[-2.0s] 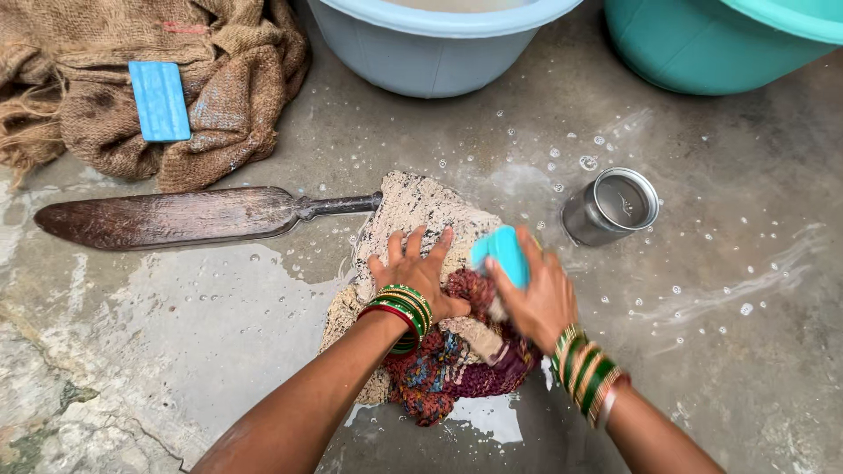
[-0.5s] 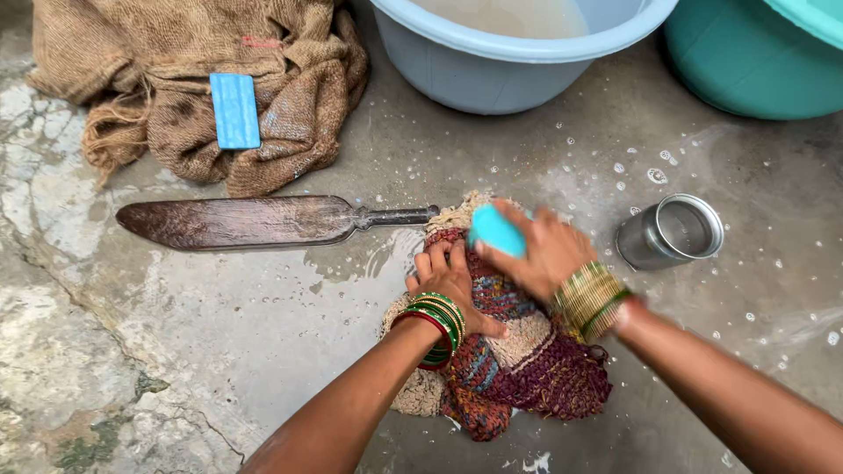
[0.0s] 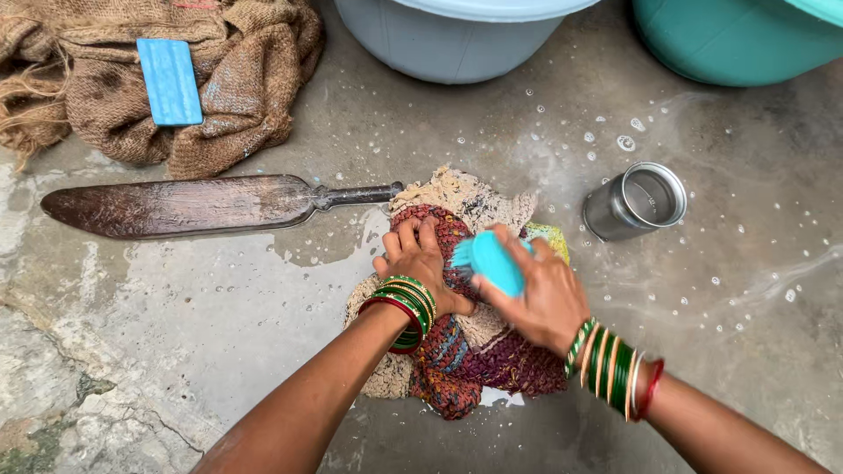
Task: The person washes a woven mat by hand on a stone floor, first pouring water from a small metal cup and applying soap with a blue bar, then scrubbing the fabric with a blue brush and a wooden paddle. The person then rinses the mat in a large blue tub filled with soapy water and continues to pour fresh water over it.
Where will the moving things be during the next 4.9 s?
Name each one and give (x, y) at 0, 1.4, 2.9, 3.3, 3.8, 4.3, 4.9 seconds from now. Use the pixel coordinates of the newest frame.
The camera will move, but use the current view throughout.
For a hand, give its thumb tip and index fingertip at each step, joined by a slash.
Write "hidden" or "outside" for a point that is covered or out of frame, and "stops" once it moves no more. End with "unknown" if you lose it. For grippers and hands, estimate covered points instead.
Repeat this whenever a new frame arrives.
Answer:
multicolored woven mat: (458, 300) (474, 292) (491, 290) (483, 312) (483, 291) (481, 337) (481, 322)
turquoise oval scrub brush: (495, 262) (271, 250) (313, 249) stops
small steel cup: (635, 203) (635, 203) (711, 284) (747, 313) stops
left hand: (471, 316)/(425, 219) (479, 284)/(455, 259) (559, 216)/(510, 177) (507, 241)/(471, 201) (495, 203)/(463, 179) (485, 260)/(470, 254) (485, 298)/(416, 275)
right hand: (475, 266)/(497, 212) (296, 230)/(301, 192) (676, 289)/(698, 290) (528, 225)/(540, 209) (504, 199)/(519, 188) (530, 249)/(546, 236) (512, 279)/(572, 258)

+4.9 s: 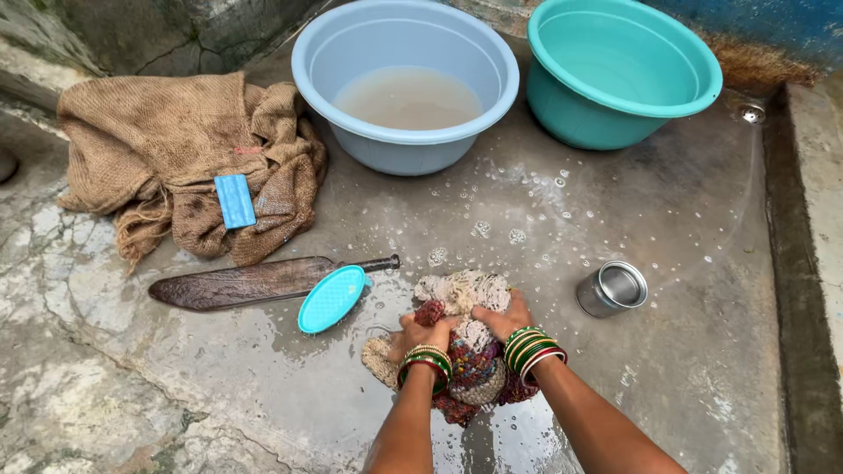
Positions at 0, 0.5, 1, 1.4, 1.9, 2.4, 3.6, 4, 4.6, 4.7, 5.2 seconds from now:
multicolored woven mat: (458, 342) (485, 180) (417, 71) (398, 98) (398, 98) (466, 241) (460, 219) (477, 131) (452, 210) (453, 208) (449, 220)
large light blue tub: (406, 86) (406, 86) (406, 86) (397, 76) (440, 132) (463, 216) stops
left hand: (455, 319)/(404, 313) (443, 163)/(433, 158) (417, 29)/(382, 3) (396, 171)/(392, 127) (416, 197)/(413, 200) (456, 279)/(467, 257) (420, 197)/(424, 164) outside/(366, 4) (429, 234)/(421, 203) (424, 229)/(414, 206) (437, 250)/(432, 233)
right hand: (474, 304)/(518, 284) (507, 151)/(518, 116) (442, 40)/(444, 29) (434, 143)/(422, 132) (462, 234)/(451, 212) (492, 277)/(499, 277) (485, 183)/(501, 139) (552, 27)/(575, 11) (486, 229)/(474, 184) (477, 194)/(477, 174) (463, 223)/(451, 210)

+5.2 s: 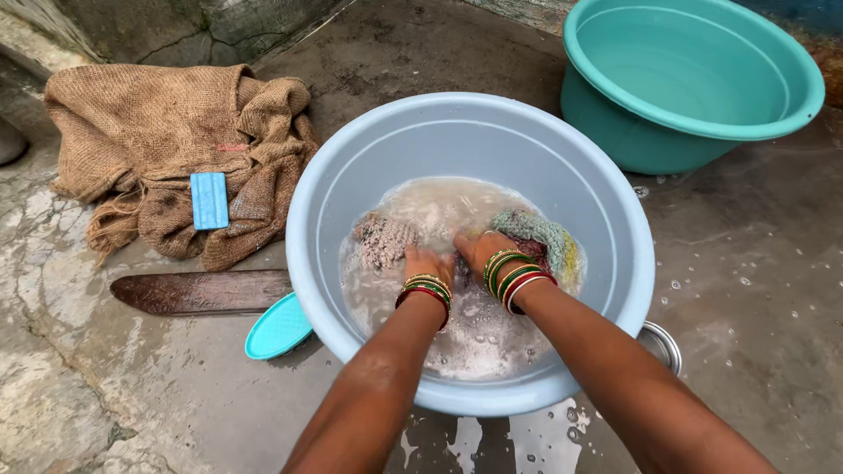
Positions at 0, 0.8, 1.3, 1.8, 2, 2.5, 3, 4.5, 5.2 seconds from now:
multicolored woven mat: (464, 250) (469, 234) (470, 242) stops
small steel cup: (660, 349) (660, 349) (660, 349) (660, 349) (660, 349) (660, 349) (660, 349) (639, 89) (695, 112)
large light blue tub: (470, 253) (470, 253) (452, 278) (445, 261) stops
teal green tub: (690, 79) (690, 79) (690, 79) (693, 91) (684, 85) (692, 98) (701, 118) (689, 123) (689, 123)
left hand: (444, 287)/(441, 265) (377, 132)/(357, 159) (648, 327)/(583, 249) (650, 331)/(597, 245) (649, 330)/(590, 246) (649, 324)/(592, 241) (649, 307)/(594, 231) (655, 271)/(600, 175) (469, 253)/(501, 216)
right hand: (477, 258)/(465, 241) (584, 177)/(626, 167) (580, 206)/(565, 194) (677, 161)/(707, 105) (686, 169)/(685, 113) (679, 161)/(676, 143) (675, 224)/(681, 168) (634, 125)/(648, 116) (696, 120)/(691, 117)

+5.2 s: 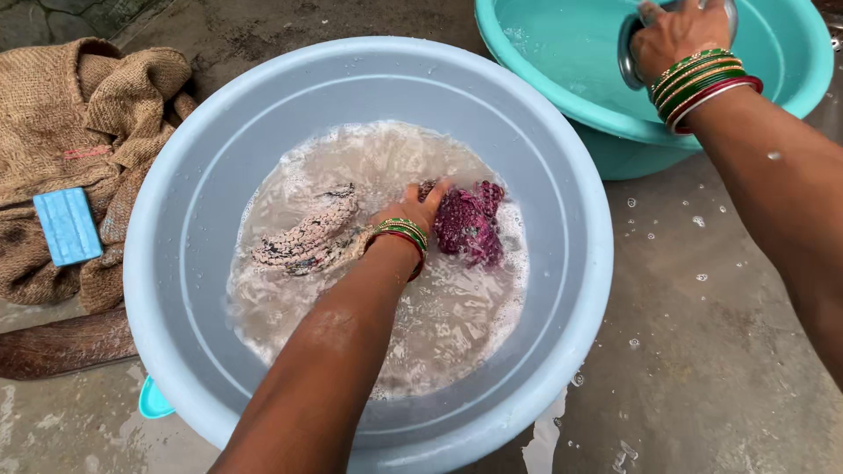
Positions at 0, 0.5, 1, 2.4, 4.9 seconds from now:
multicolored woven mat: (395, 230) (376, 234) (416, 302) (407, 265) (376, 245)
small steel cup: (659, 42) (592, 30) (463, 91) (420, 52) (529, 22)
left hand: (406, 236)/(440, 186) (424, 245)/(430, 213) (388, 246)/(387, 208) (368, 210)/(389, 171) (418, 252)/(407, 237)
right hand: (659, 53)/(653, 48) (586, 72)/(601, 58) (513, 125)/(506, 119) (493, 92)/(486, 87) (553, 57)/(553, 41)

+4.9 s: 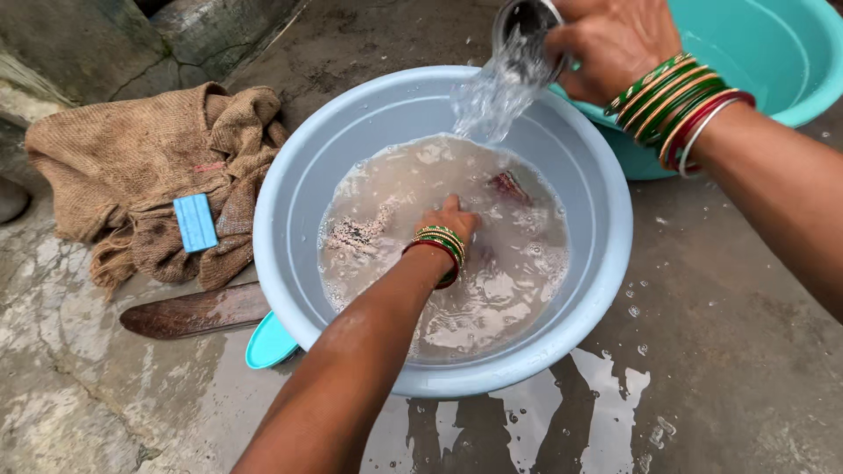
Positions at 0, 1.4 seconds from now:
multicolored woven mat: (435, 221) (379, 188)
small steel cup: (529, 37) (674, 126)
left hand: (470, 238)/(462, 229) (198, 85)/(126, 79)
right hand: (561, 65)/(560, 54) (404, 2)/outside

